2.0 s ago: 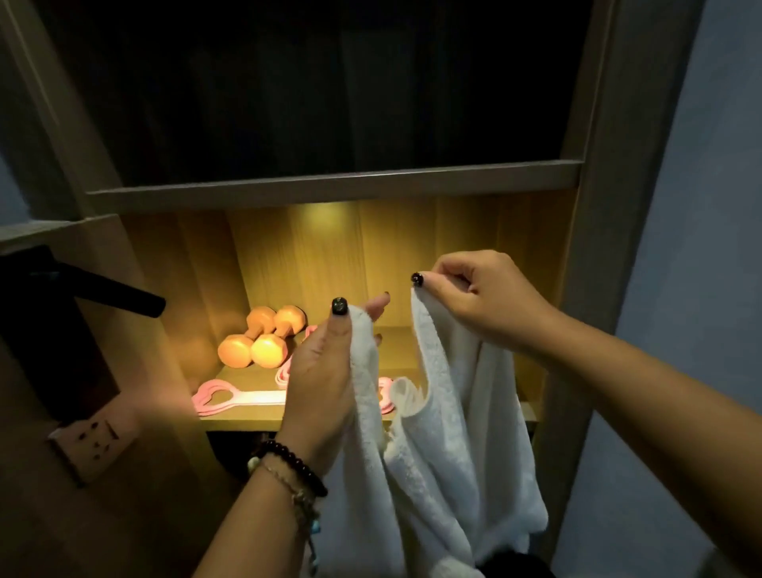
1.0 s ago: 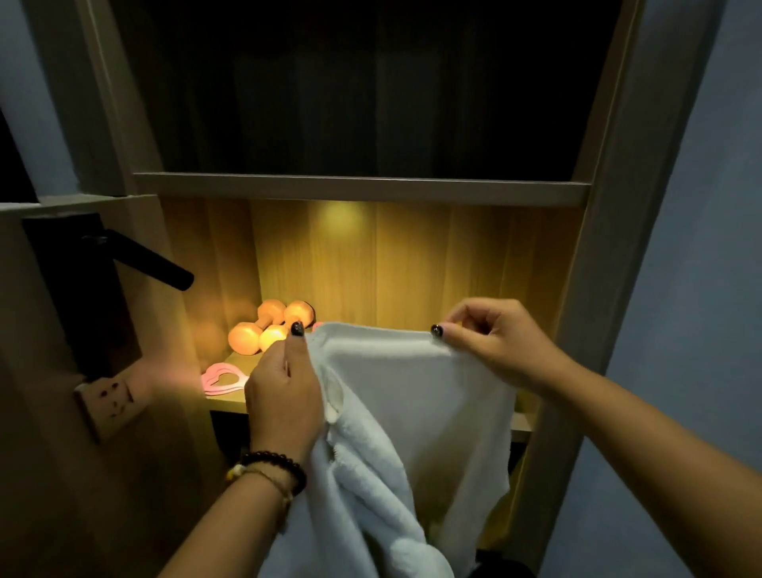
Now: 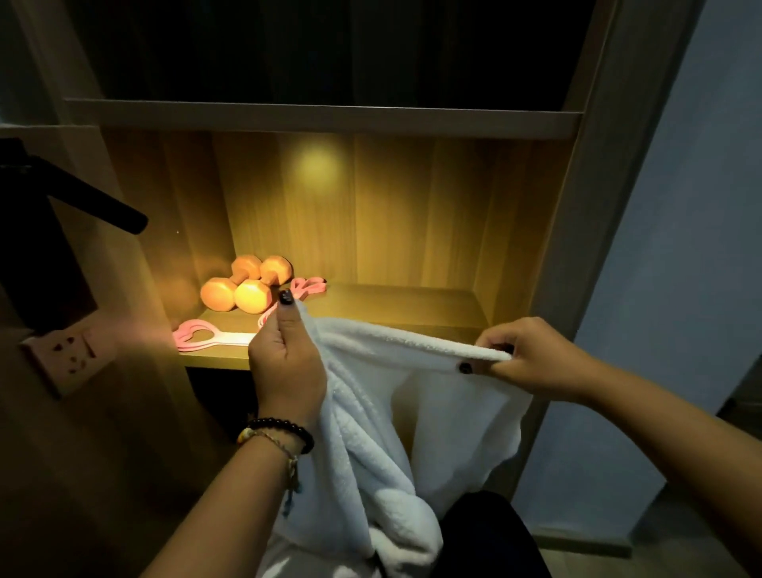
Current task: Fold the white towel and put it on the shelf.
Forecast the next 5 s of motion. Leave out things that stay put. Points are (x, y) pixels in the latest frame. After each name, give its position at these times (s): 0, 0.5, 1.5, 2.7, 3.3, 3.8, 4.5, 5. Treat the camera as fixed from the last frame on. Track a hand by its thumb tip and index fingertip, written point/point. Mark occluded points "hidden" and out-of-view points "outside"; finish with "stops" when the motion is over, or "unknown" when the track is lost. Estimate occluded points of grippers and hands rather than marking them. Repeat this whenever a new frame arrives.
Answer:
white towel with gold logo: (387, 435) (411, 420) (416, 475) (392, 477) (402, 482) (416, 488) (422, 483) (420, 388)
left hand: (284, 297)/(303, 337) (319, 271)/(336, 256) (399, 328)/(417, 373) (345, 403)/(362, 396) (371, 426)/(381, 426) (417, 450)/(432, 433) (413, 445)/(416, 422) (401, 277)/(409, 267)
right hand: (469, 370)/(464, 369) (402, 329)/(414, 345) (410, 394)/(404, 375) (457, 451)/(429, 432) (486, 450)/(490, 443) (444, 464)/(436, 467) (420, 433)/(420, 435) (429, 312)/(430, 302)

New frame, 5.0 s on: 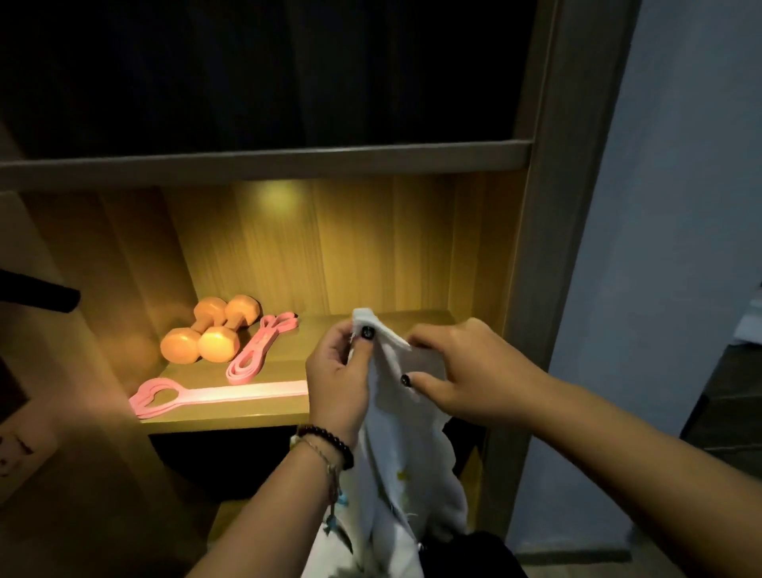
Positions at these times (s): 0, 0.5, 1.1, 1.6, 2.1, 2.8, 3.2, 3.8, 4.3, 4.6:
white towel with gold logo: (399, 459) (407, 186) (363, 152) (400, 151) (326, 201) (337, 236) (265, 270) (181, 345) (173, 372) (186, 357)
left hand: (368, 333)/(375, 323) outside outside outside outside outside outside (95, 24)/(90, 36) (18, 40)/(13, 52) (58, 31)/(75, 50)
right hand: (400, 375)/(400, 361) outside outside outside (346, 173)/(344, 174) (356, 94)/(382, 63) (259, 81)/(287, 163) (228, 357)/(244, 401) (333, 472)/(339, 473) (271, 371)/(305, 323)

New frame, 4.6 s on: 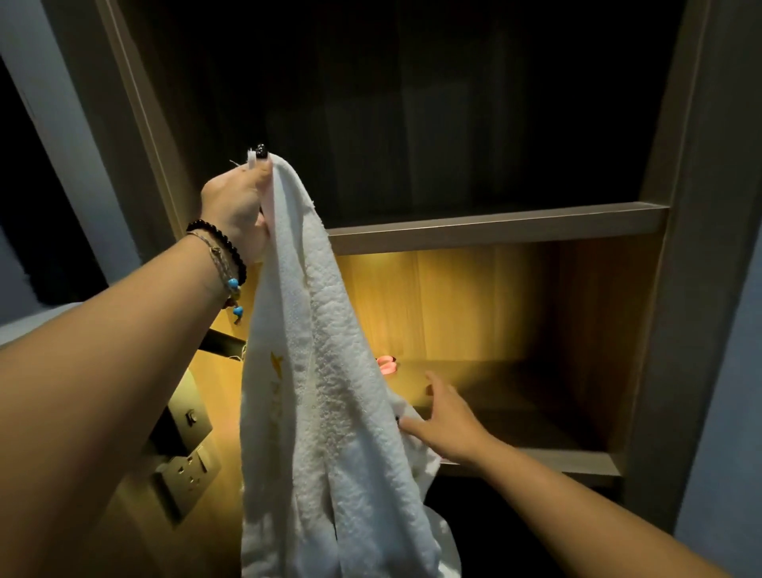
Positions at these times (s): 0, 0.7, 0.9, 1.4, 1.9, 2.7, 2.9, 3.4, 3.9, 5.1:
white towel with gold logo: (333, 405) (408, 407) (439, 414) (453, 406) (463, 404) (483, 392) (490, 396) (486, 402) (486, 402) (509, 417)
left hand: (271, 159)/(275, 167) (237, 227)/(226, 242) (249, 248)/(228, 270) (241, 262)/(242, 280) (251, 260)/(236, 283) (271, 281)/(268, 296) (277, 287)/(271, 303) (284, 296)/(276, 312) (270, 302)/(271, 315) (301, 296)/(297, 305)
right hand: (396, 421)/(421, 374) (564, 349)/(563, 340) (619, 359)/(617, 345) (654, 307)/(687, 311) (746, 358)/(718, 345) outside outside outside outside outside

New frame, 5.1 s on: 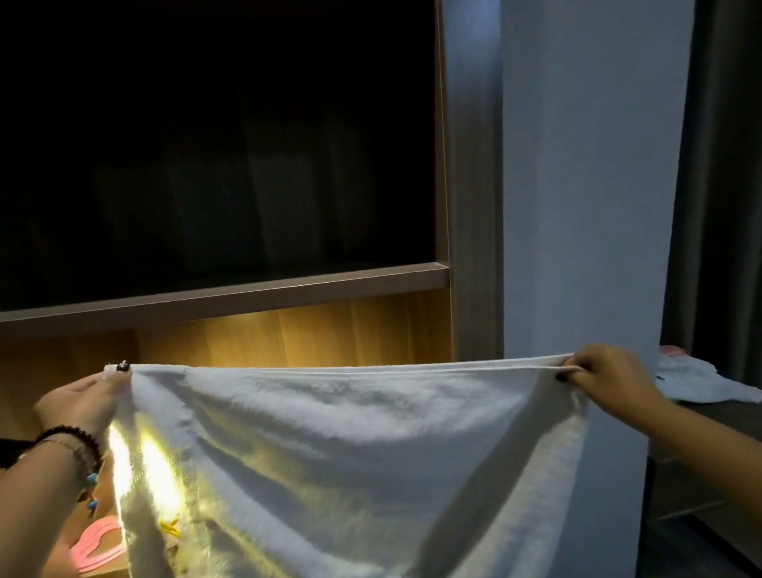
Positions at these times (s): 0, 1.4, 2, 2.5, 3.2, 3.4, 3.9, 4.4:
white towel with gold logo: (345, 465) (340, 442) (337, 495) (365, 557) outside outside outside outside
left hand: (122, 370)/(120, 380) (157, 274)/(176, 261) (279, 352)/(296, 322) (305, 451)/(315, 421) outside outside outside (336, 508)/(334, 505)
right hand: (564, 373)/(562, 375) (479, 235)/(476, 219) (378, 329)/(357, 316) (372, 399)/(346, 392) outside outside outside (383, 541)/(372, 526)

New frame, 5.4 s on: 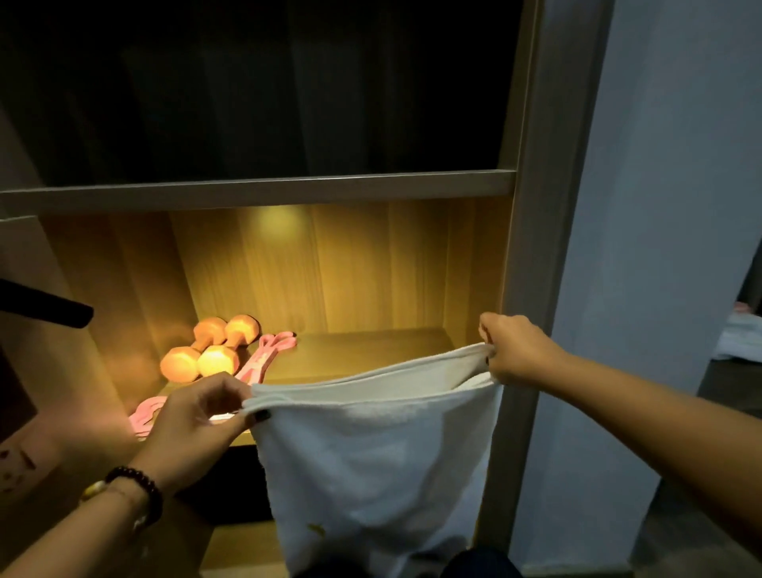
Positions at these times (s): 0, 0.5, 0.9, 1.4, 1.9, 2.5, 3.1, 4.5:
white towel with gold logo: (379, 465) (380, 477) (364, 490) (327, 521) (329, 511) (372, 501) (372, 455) (228, 457)
left hand: (257, 414)/(258, 403) (304, 399)/(303, 388) (302, 416)/(302, 403) (283, 425)/(277, 417) (259, 429)/(253, 422) (263, 463)/(263, 455) (263, 341)/(252, 336) (152, 270)/(134, 259)
right hand: (491, 362)/(485, 350) (509, 435)/(515, 414) (499, 459)/(492, 443) outside (466, 483)/(464, 464) (488, 423)/(481, 428) (500, 356)/(495, 348) (351, 415)/(354, 412)

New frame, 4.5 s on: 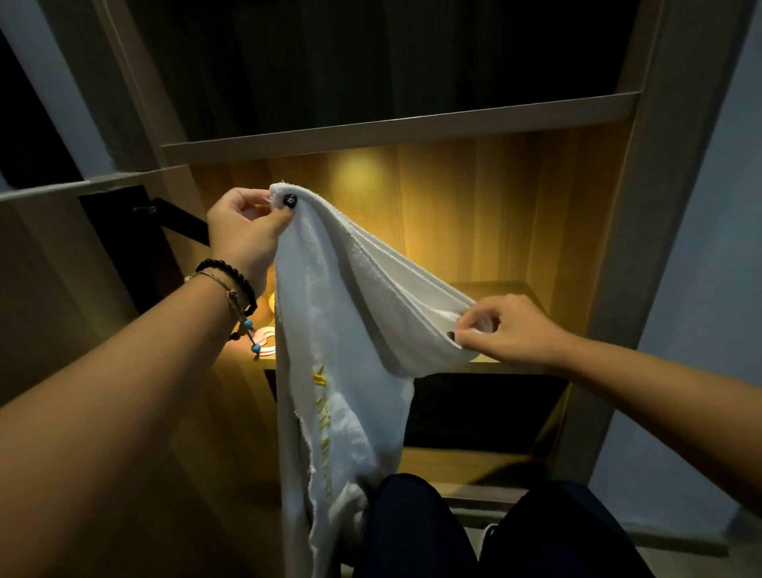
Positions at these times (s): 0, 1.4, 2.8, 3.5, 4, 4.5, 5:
white towel with gold logo: (351, 358) (447, 321) (485, 318) (597, 436) (561, 531) (534, 567) (529, 568)
left hand: (290, 200)/(275, 191) (326, 221)/(318, 217) (330, 146)/(312, 136) (288, 190)/(277, 207) (360, 348)/(356, 369) (419, 432)/(414, 436) (418, 449)/(409, 464)
right hand: (453, 334)/(454, 335) (540, 205)/(548, 188) (638, 81)/(646, 72) outside (720, 315)/(724, 276) (589, 428)/(596, 434) (584, 458)/(597, 475)

